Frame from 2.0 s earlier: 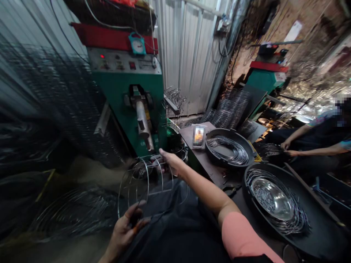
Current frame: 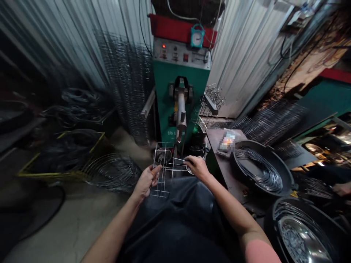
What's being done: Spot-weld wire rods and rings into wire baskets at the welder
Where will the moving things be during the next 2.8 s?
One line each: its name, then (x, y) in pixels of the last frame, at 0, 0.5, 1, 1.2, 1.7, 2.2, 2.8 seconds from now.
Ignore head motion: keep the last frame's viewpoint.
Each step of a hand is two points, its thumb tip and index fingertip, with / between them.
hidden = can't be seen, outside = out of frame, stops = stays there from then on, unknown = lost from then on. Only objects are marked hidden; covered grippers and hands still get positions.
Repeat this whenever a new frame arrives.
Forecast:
wire basket: (168, 169) (173, 160) (176, 156) (176, 156) (175, 155) (177, 153) (176, 151)
left hand: (162, 166)/(157, 169) (168, 152)/(165, 156) (171, 147)/(167, 151) (172, 146)/(167, 151) (172, 144)/(168, 150) (172, 144)/(168, 148) (172, 141)/(168, 146)
right hand: (183, 161)/(183, 161) (186, 149)/(185, 150) (187, 144)/(187, 146) (188, 144)/(187, 145) (188, 146)/(187, 144) (189, 144)/(191, 147) (187, 142)/(189, 144)

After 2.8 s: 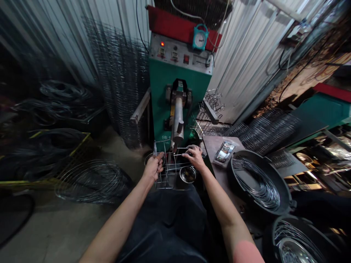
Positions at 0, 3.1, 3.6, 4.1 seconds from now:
wire basket: (169, 164) hidden hidden (173, 233)
right hand: (182, 153)/(185, 155) (230, 147)/(233, 139) (231, 149)/(233, 143) (209, 182)/(198, 167)

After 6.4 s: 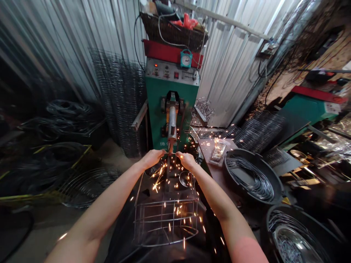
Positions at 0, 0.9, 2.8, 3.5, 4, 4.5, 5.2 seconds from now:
wire basket: (167, 205) (162, 205) hidden (148, 208) (152, 188) (153, 182) (154, 178)
right hand: (178, 156)/(176, 155) (177, 157)/(176, 156) (248, 218)/(246, 216) (201, 191)/(201, 195) (179, 164)/(179, 170) (175, 159)/(174, 165) (174, 153)/(174, 158)

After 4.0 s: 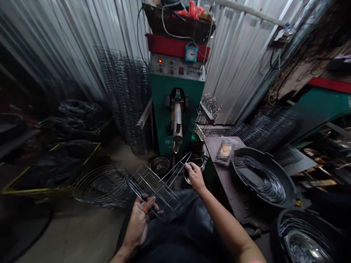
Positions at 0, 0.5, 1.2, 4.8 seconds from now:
wire basket: (158, 188) (159, 182) (160, 178) (162, 192)
left hand: (155, 199)/(149, 198) (154, 189)/(151, 190) (157, 180)/(153, 180) (155, 210)/(151, 200)
right hand: (185, 164)/(185, 171) (180, 159)/(180, 165) (179, 153)/(179, 158) (294, 252)/(296, 251)

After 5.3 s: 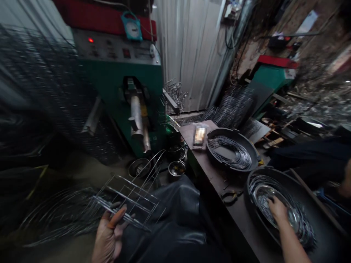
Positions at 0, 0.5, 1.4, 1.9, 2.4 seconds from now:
wire basket: (133, 196) (125, 198) (129, 189) (132, 185) (129, 184)
left hand: (127, 213)/(119, 208) (117, 217)/(114, 211) (122, 204)/(120, 200) (123, 195)/(120, 194) (124, 196)/(118, 196)
right hand: (267, 197)/(265, 196) (172, 165)/(176, 169) (148, 154)/(153, 161) (146, 148)/(151, 154) (151, 179)/(153, 181)

